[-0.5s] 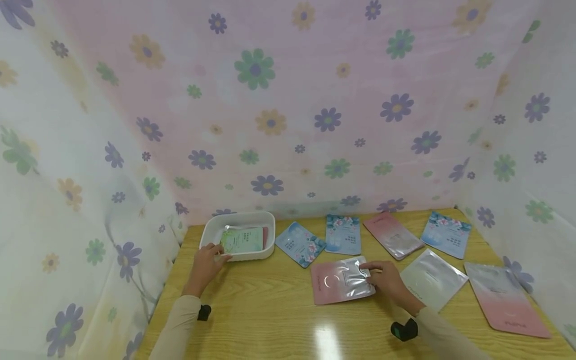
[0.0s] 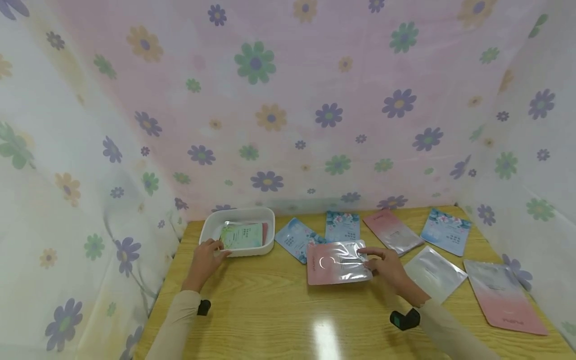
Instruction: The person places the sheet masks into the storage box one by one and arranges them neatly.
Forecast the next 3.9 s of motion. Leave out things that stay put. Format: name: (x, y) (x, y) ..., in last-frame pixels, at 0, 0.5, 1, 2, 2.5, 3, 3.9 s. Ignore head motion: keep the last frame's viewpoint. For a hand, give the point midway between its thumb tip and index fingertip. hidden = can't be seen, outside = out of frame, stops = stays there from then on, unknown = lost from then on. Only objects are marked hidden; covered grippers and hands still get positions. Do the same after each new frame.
pink and silver sheet mask packet: (338, 263) (327, 255) (309, 248) (280, 232) (267, 228) (254, 226) (241, 233)
right hand: (368, 257) (356, 250) (337, 242) (309, 225) (293, 220) (279, 218) (265, 233)

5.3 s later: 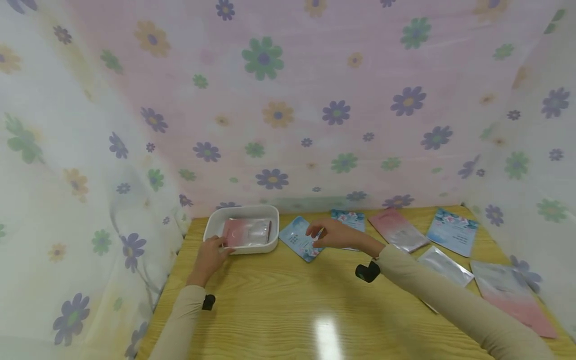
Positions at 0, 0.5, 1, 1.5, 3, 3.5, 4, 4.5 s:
right hand: (315, 242) (350, 246) (385, 240) (411, 242) (448, 251) (450, 262) stops

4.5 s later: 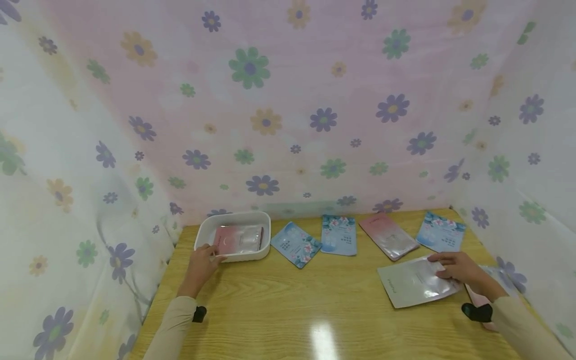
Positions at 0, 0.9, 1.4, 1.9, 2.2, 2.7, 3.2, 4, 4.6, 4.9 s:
pale green and silver sheet mask packet: (419, 281) (403, 271) (382, 269) (367, 267) (360, 264) (344, 257) (331, 248) (306, 238) (279, 232) (267, 230)
right hand: (438, 267) (431, 261) (409, 255) (395, 253) (388, 250) (372, 242) (357, 234) (332, 225) (304, 219) (292, 218)

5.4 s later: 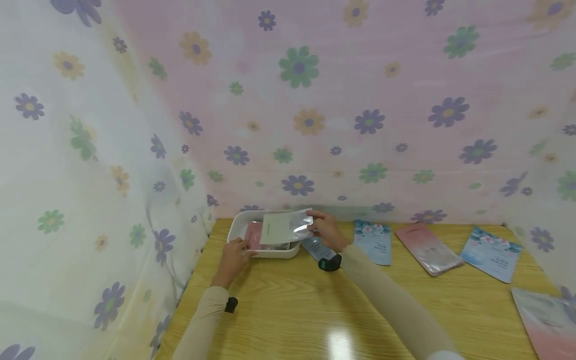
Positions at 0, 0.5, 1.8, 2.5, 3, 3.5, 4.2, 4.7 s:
pale green and silver sheet mask packet: (288, 227) (272, 229) (269, 236) stops
right hand: (312, 220) (295, 221) (290, 231) (323, 236) (351, 246) (389, 252) (444, 262) (487, 283)

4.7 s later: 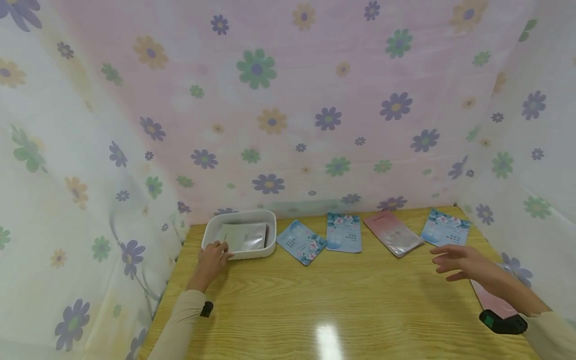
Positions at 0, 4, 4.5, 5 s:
pink and silver sheet mask packet: (498, 297) (478, 281) (471, 271) (464, 260)
right hand: (441, 257) (503, 297) unknown

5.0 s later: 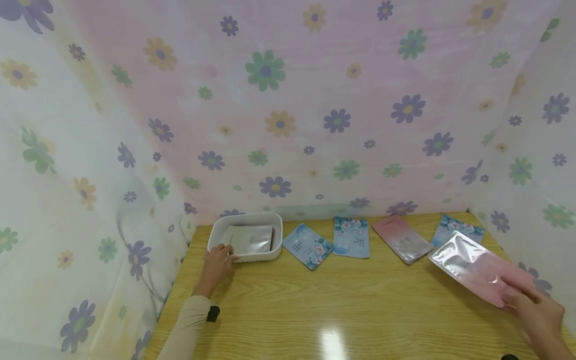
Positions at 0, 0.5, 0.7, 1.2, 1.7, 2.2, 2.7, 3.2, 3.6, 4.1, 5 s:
pink and silver sheet mask packet: (480, 270) (434, 262) (417, 258) (391, 250) (365, 244) (347, 240) (328, 239) (311, 238) (298, 233) (281, 230) (258, 232)
right hand: (512, 286) (463, 271) (446, 265) (419, 252) (393, 243) (374, 239) (354, 235) (337, 232) (323, 226) (305, 222) (280, 225)

